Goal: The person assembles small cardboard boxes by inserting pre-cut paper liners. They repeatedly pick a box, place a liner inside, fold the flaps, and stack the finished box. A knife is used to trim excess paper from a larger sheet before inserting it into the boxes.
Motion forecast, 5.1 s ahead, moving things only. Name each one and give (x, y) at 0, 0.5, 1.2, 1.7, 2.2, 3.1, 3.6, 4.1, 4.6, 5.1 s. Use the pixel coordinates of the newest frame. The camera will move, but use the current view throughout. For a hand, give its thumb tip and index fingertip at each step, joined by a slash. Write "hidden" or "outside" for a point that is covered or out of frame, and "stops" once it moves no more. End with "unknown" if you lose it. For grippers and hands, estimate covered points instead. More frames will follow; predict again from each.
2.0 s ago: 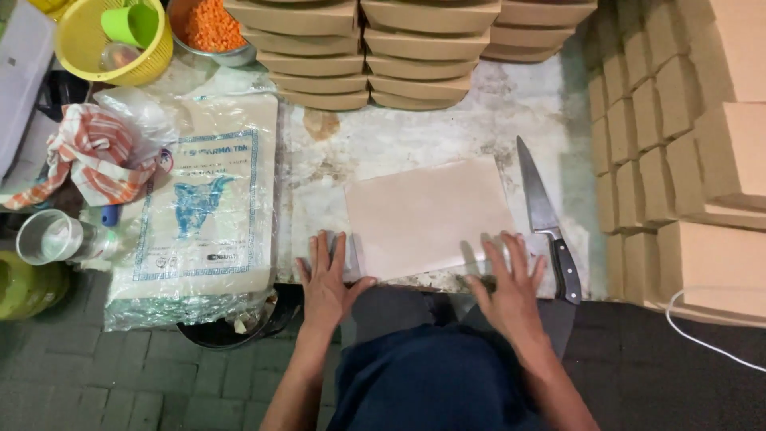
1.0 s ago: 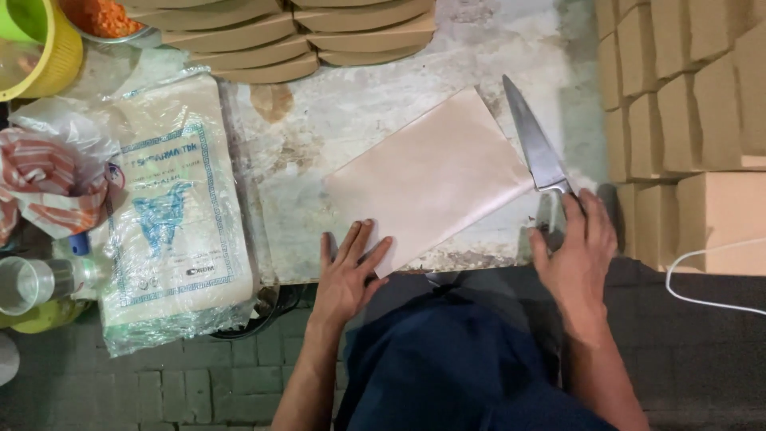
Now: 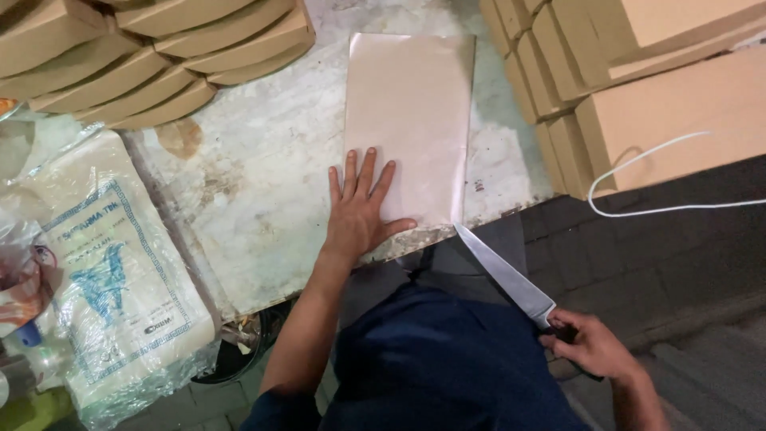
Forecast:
large kitchen knife with black handle: (531, 298) (523, 297) (514, 277) (478, 230) (491, 235) (486, 238) (492, 231) (500, 254) (489, 224) (496, 249)
brown glossy paper sheet: (407, 134) (403, 136) (405, 141) (402, 131) (405, 127) (412, 150) (418, 154) (424, 182) (423, 181) (422, 202)
left hand: (417, 224)/(393, 162) (420, 222)/(392, 168) (431, 232)/(401, 179) (473, 182)/(453, 136) (470, 192)/(458, 142) (470, 166)/(458, 122) (472, 174)/(465, 127) (479, 157)/(473, 112) (481, 159)/(473, 114) (483, 191)/(479, 144)
right hand: (544, 342)/(534, 325) (535, 337)/(531, 333) (522, 320)/(518, 308) (478, 251)/(473, 258) (489, 264)/(487, 271) (478, 258)/(475, 264) (486, 258)/(482, 268) (493, 281)/(490, 289) (487, 250)/(480, 256) (489, 278)/(483, 284)

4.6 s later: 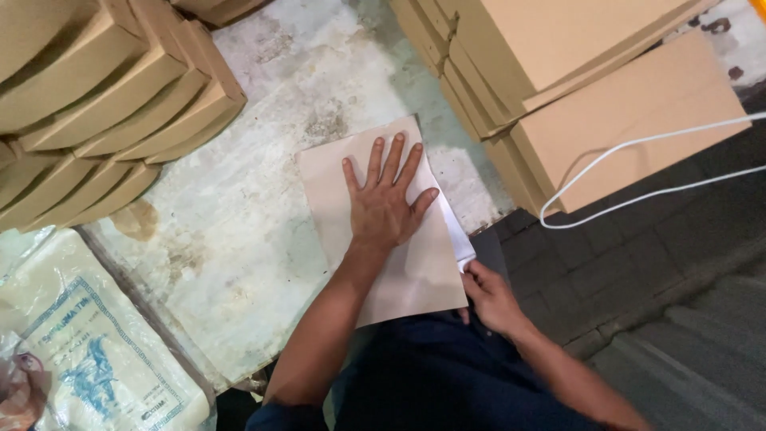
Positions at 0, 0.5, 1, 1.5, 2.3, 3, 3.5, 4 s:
large kitchen knife with black handle: (461, 248) (470, 275) (453, 242) (456, 235) (453, 234) (480, 232) (468, 246) (422, 180)
brown glossy paper sheet: (383, 221) (385, 244) (377, 238) (379, 242) (377, 248) (377, 243) (374, 253) (373, 254)
left hand: (436, 191)/(419, 146) (443, 224)/(431, 176) (438, 199)/(426, 154) (441, 204)/(429, 156) (439, 209)/(430, 161) (441, 211)/(430, 161) (421, 209)/(416, 180) (338, 331)/(313, 318)
right hand: (463, 275)/(457, 282) (468, 306)/(463, 312) (448, 271)/(444, 277) (453, 266)/(451, 275) (448, 266)/(447, 275) (469, 264)/(468, 273) (473, 290)/(477, 298) (461, 230)/(450, 194)

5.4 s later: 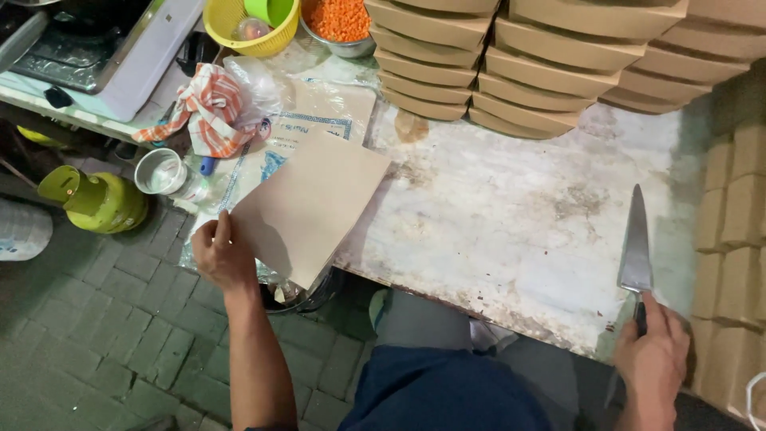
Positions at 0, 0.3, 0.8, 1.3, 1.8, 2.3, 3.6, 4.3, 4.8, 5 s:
brown glossy paper sheet: (308, 206) (278, 180) (296, 194) (268, 193) (347, 213) (471, 224) (482, 230) (481, 230) (482, 230) (489, 239)
left hand: (223, 226)/(226, 215) (192, 194)/(186, 208) (212, 235)/(226, 247) (186, 209)/(191, 213) (392, 245)/(391, 243) (485, 296)/(478, 294) (508, 331)/(505, 308) (504, 323)/(502, 310) (506, 317)/(509, 313) (497, 301)/(500, 304)
right hand: (634, 323)/(646, 295) (633, 325)/(645, 293) (631, 324)/(642, 295) (631, 327)/(644, 297) (631, 322)/(645, 299) (568, 323)/(568, 312) (509, 315)/(500, 306) (508, 319)/(498, 306) (506, 323)/(499, 306) (500, 324)/(501, 306)

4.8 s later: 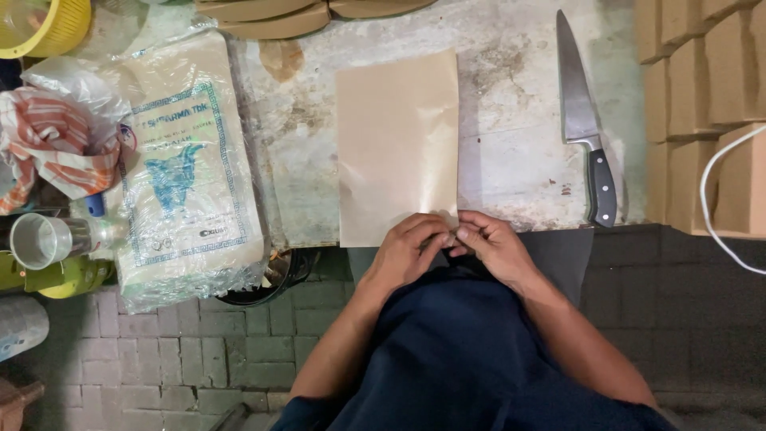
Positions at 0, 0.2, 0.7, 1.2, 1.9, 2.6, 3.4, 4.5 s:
brown glossy paper sheet: (397, 148) (406, 156) (461, 152) (468, 152) (464, 146) (444, 161) stops
brown paper sheet: hidden hidden (159, 194) (129, 191) (151, 195) stops
left hand: (448, 235)/(450, 229) (431, 225)/(436, 224) (148, 269)/(153, 277) (209, 238)/(172, 237) (423, 210)/(411, 225) (419, 216)/(416, 226) (412, 217)/(408, 223) (418, 215)/(420, 183)
right hand: (461, 231)/(450, 217) (454, 236)/(450, 217) (534, 218)/(526, 206) (541, 220)/(537, 202) (538, 197)/(553, 181) (515, 179)/(533, 165) (506, 175)/(519, 163) (515, 174)/(531, 159)

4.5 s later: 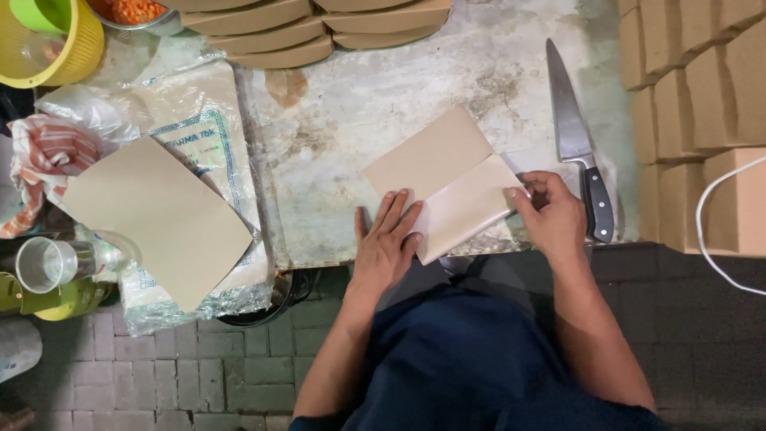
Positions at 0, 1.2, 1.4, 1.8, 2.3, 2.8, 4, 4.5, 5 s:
brown glossy paper sheet: (444, 184) (440, 183) (439, 184) (441, 185) (440, 179) (442, 173) (433, 166) (435, 169) (463, 168)
left hand: (419, 235)/(421, 204) (419, 234)/(424, 206) (423, 240)/(423, 205) (425, 246)/(422, 206) (476, 223)/(425, 198) (488, 221)/(456, 159) (449, 238)/(410, 174) (438, 252)/(402, 188) (483, 242)/(442, 182)
right hand: (513, 194)/(527, 179) (469, 229)/(507, 177) (469, 228)/(509, 173) (520, 202)/(564, 152) (487, 215)/(521, 175) (491, 213)/(518, 172) (494, 182)/(536, 134) (538, 155)/(549, 130) (582, 201)/(609, 168)

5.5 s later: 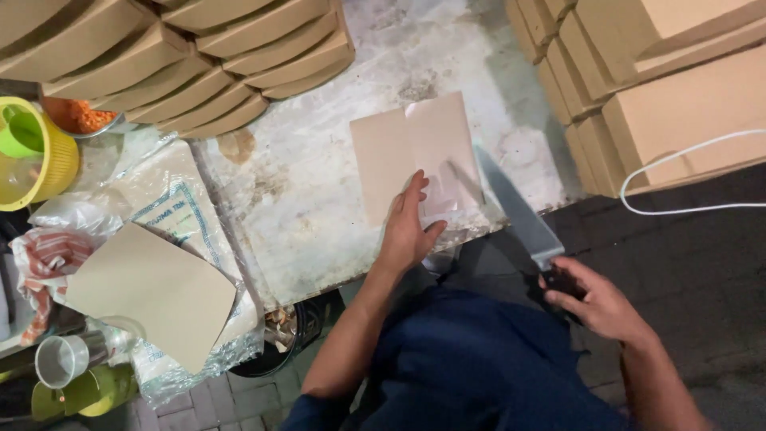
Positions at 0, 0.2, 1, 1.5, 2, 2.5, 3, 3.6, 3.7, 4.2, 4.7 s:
large kitchen knife with black handle: (536, 235) (542, 276) (515, 252) (518, 252) (497, 224) (514, 236) (517, 252) (514, 225) (513, 218) (551, 208) (533, 182)
brown glossy paper sheet: (415, 158) (423, 150) (424, 151) (431, 163) (424, 158) (429, 156) (444, 192) stops
left hand: (444, 225)/(421, 173) (434, 216)/(430, 165) (421, 201)/(404, 171) (458, 190)/(446, 151) (487, 173)/(477, 134) (493, 182)/(486, 141) (502, 179)/(493, 134) (500, 181)/(486, 137) (501, 181)/(488, 136) (503, 184)/(488, 137) (497, 247)/(497, 197)
right hand: (549, 296)/(543, 266) (562, 325)/(557, 301) (532, 299)/(523, 284) (530, 296)/(524, 284) (501, 265)/(499, 255) (520, 280)/(514, 269) (522, 293)/(520, 280) (515, 272)/(517, 256) (511, 263)/(511, 250) (541, 254)/(534, 242) (531, 240)/(554, 209)

